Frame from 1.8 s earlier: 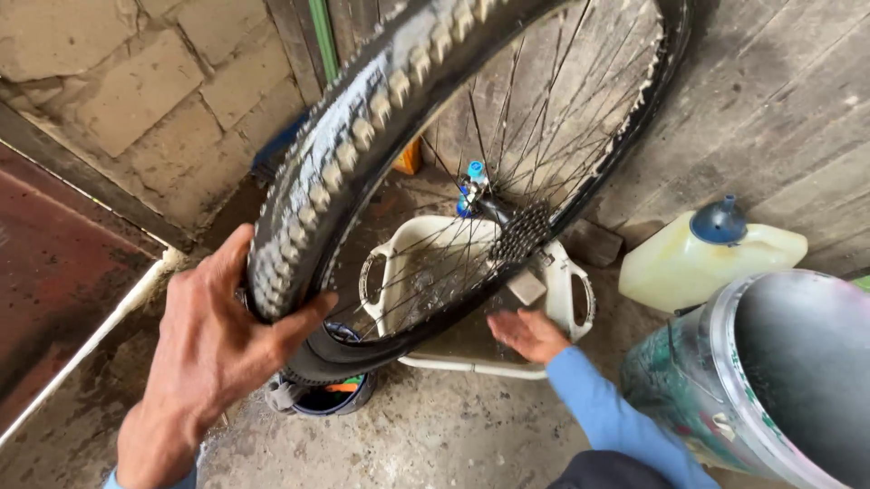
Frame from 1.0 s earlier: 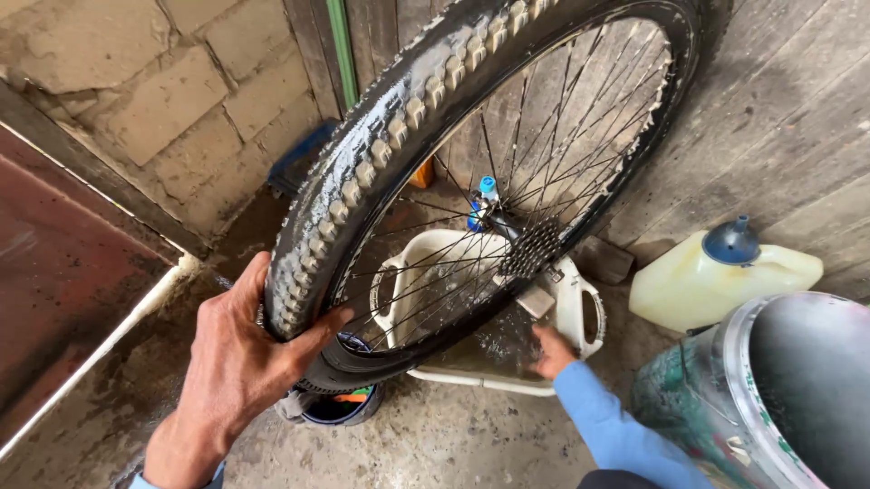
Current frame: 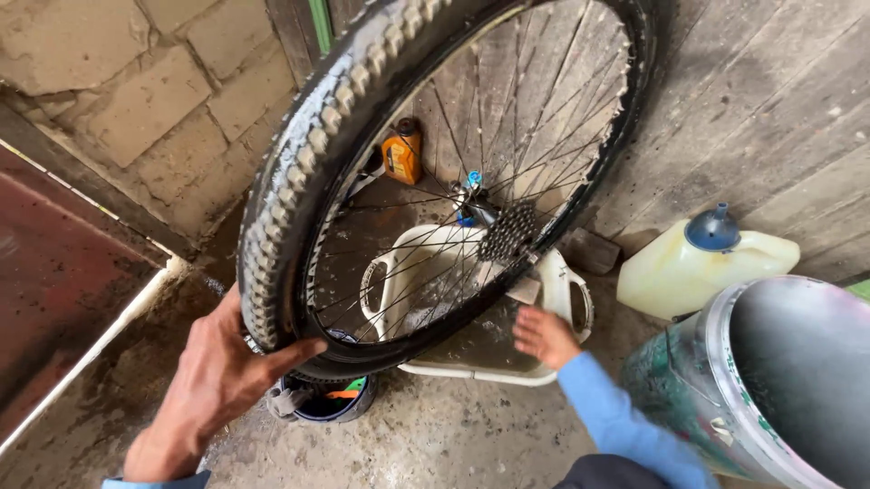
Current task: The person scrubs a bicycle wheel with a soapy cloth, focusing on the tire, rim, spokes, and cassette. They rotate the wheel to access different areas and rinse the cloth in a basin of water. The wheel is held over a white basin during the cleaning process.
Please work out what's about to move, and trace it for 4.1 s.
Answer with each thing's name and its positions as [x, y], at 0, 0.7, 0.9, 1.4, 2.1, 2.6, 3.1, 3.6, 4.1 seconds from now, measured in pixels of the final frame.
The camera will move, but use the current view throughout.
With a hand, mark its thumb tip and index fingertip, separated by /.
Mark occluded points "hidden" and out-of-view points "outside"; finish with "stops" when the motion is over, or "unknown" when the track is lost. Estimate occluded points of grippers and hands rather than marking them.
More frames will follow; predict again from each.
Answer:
black bicycle wheel with knobby tire: [455, 174] [473, 181] [476, 180] [472, 182] [475, 173] [473, 176] [494, 180] [488, 179] [469, 177]
left hand: [315, 348]/[289, 306] [326, 311]/[288, 281] [327, 315]/[287, 289] [325, 314]/[275, 286] [328, 288]/[230, 249] [318, 335]/[256, 284] [348, 263]/[277, 174] [330, 312]/[270, 262] [310, 309]/[275, 285]
right hand: [529, 303]/[518, 303] [521, 317]/[514, 319] [538, 284]/[521, 281] [541, 285]/[524, 289] [536, 273]/[523, 274] [527, 274]/[515, 275] [522, 291]/[505, 295] [527, 289]/[505, 290] [537, 284]/[525, 282]

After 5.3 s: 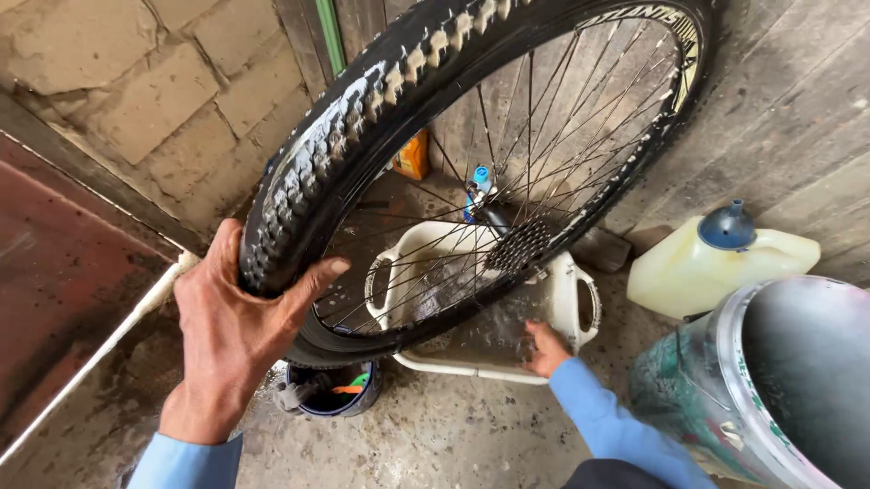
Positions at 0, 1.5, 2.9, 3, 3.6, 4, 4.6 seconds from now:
black bicycle wheel with knobby tire: [478, 174] [467, 168] stops
left hand: [337, 259]/[273, 257] [322, 305]/[294, 277] [325, 295]/[301, 272] [327, 293]/[300, 270] [324, 289]/[297, 268] [325, 287]/[297, 264] [335, 332]/[316, 317]

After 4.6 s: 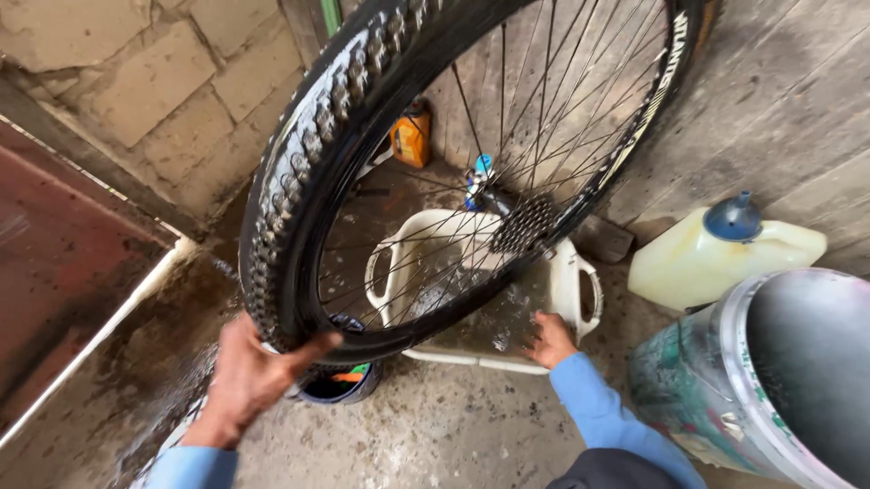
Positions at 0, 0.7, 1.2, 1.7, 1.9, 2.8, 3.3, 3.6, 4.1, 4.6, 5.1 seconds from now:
left hand: [337, 338]/[317, 321] [319, 289]/[294, 267] [329, 290]/[301, 251] [323, 318]/[290, 272] [328, 342]/[304, 326] [322, 320]/[298, 302] [330, 319]/[301, 293] [328, 318]/[300, 300] [329, 324]/[298, 299] [331, 330]/[299, 316] [336, 348]/[312, 339]
right hand: [531, 306]/[522, 308] [519, 291]/[500, 297] [540, 291]/[522, 282] [549, 282]/[530, 280] [540, 291]/[525, 287] [530, 287]/[512, 290] [528, 285]/[506, 287] [525, 311]/[526, 316] [528, 309]/[524, 311] [536, 298]/[523, 302] [532, 295]/[520, 298]

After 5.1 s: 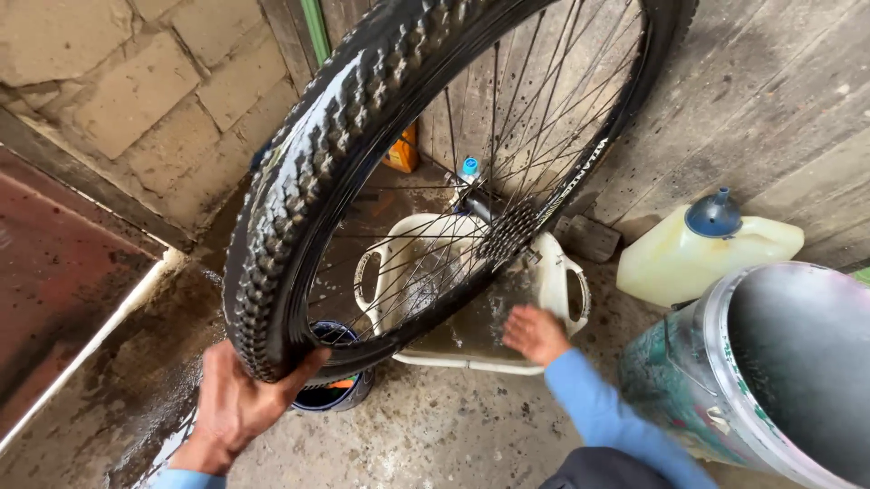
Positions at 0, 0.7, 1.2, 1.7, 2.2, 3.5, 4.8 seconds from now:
left hand: [325, 357]/[301, 349] [310, 287]/[268, 263] [314, 285]/[270, 262] [316, 282]/[272, 260] [313, 311]/[265, 288] [300, 293]/[260, 262] [298, 270]/[266, 236]
right hand: [523, 297]/[512, 301] [524, 298]/[510, 300] [529, 297]/[523, 297] [530, 302]/[522, 302] [528, 298]/[515, 297] [548, 267]/[529, 265] [516, 310]/[510, 311]

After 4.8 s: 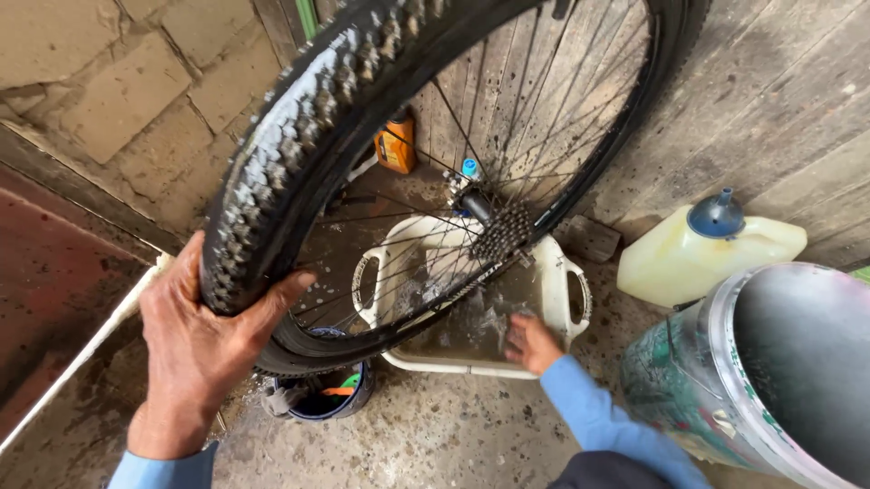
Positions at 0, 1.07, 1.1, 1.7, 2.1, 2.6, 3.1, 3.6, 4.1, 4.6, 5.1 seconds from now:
black bicycle wheel with knobby tire: [457, 163] [461, 164] [461, 164] [456, 165] [445, 169] [446, 172] [443, 172] [459, 164] [452, 168] [434, 174] [432, 173]
left hand: [302, 279]/[269, 245] [311, 276]/[273, 256] [311, 274]/[273, 256] [303, 305]/[271, 295] [298, 279]/[259, 244] [307, 242]/[267, 220] [319, 241]/[267, 239] [324, 247]/[262, 258] [327, 231]/[280, 218] [305, 195]/[267, 197] [304, 192]/[257, 205]
right hand: [515, 312]/[508, 312] [509, 294]/[504, 297] [515, 290]/[509, 294] [522, 295]/[517, 286] [519, 310]/[515, 305] [542, 274]/[534, 269] [523, 281]/[514, 278] [594, 174]/[576, 176] [494, 307]/[487, 317] [501, 253]/[496, 270] [521, 305]/[513, 310]

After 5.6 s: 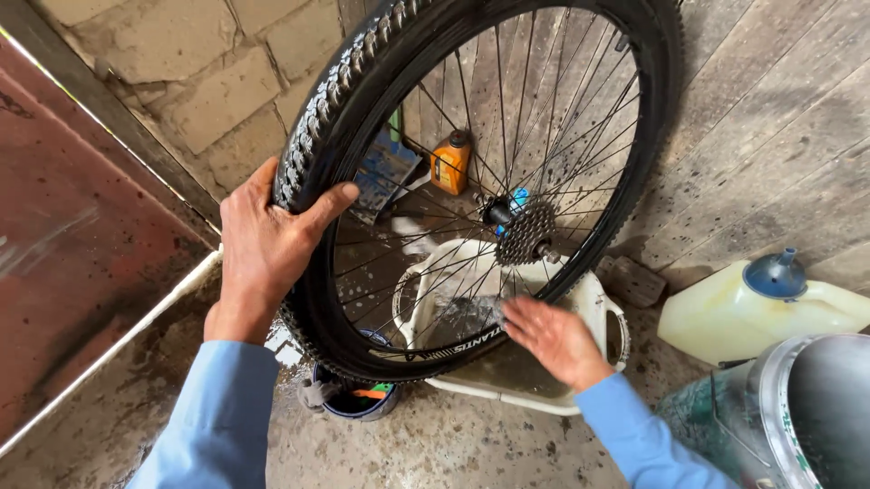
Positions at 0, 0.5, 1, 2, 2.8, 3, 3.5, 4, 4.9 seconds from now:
black bicycle wheel with knobby tire: [483, 187] [482, 192] [487, 186] [547, 212] [612, 249] [597, 235] [557, 236] [534, 229] [535, 225]
left hand: [351, 188]/[317, 180] [352, 189]/[310, 183] [358, 195]/[310, 203] [429, 318]/[398, 298] [501, 406]/[454, 328] [475, 370]/[438, 333] [429, 308]/[401, 295] [405, 267]/[371, 235] [417, 231]/[378, 215]
right hand: [541, 310]/[522, 305] [546, 309]/[528, 303] [559, 298]/[540, 293] [680, 171]/[671, 161] [723, 210]/[711, 201] [699, 182]/[689, 200] [644, 289]/[630, 289] [547, 349]/[543, 358] [678, 124]/[647, 140]

